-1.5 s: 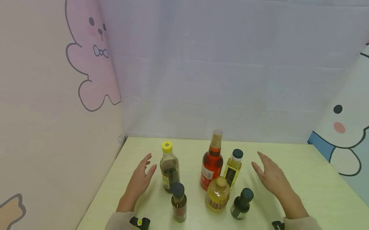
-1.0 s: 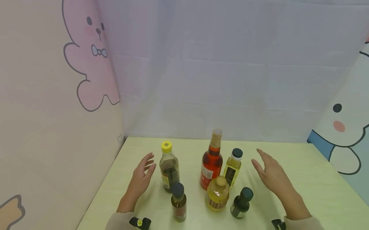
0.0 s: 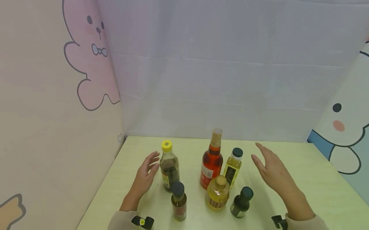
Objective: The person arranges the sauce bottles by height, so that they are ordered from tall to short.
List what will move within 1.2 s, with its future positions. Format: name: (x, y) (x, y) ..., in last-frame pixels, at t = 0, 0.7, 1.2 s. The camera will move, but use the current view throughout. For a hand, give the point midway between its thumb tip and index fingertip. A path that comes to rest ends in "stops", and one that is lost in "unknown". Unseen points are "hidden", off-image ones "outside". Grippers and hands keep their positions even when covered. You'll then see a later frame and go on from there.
left hand: (157, 158) (162, 161) (164, 163)
right hand: (253, 150) (249, 146) (244, 145)

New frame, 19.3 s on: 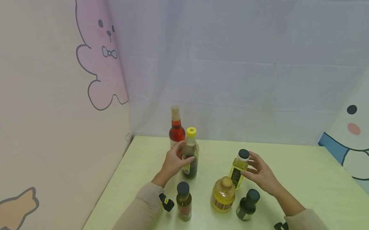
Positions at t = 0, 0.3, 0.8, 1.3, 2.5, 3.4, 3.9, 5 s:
yellow-capped dark sauce bottle: (190, 155) (193, 153) (196, 149) (197, 145) (197, 141) stops
left hand: (189, 149) (192, 147) (196, 143) (197, 140) (196, 136) (197, 136) (196, 136) (192, 142)

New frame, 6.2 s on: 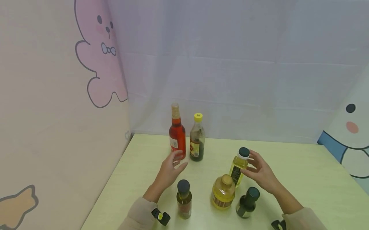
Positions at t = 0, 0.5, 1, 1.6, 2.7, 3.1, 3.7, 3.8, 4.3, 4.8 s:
left hand: (184, 157) (181, 163) (178, 168) (176, 174) (185, 196) stops

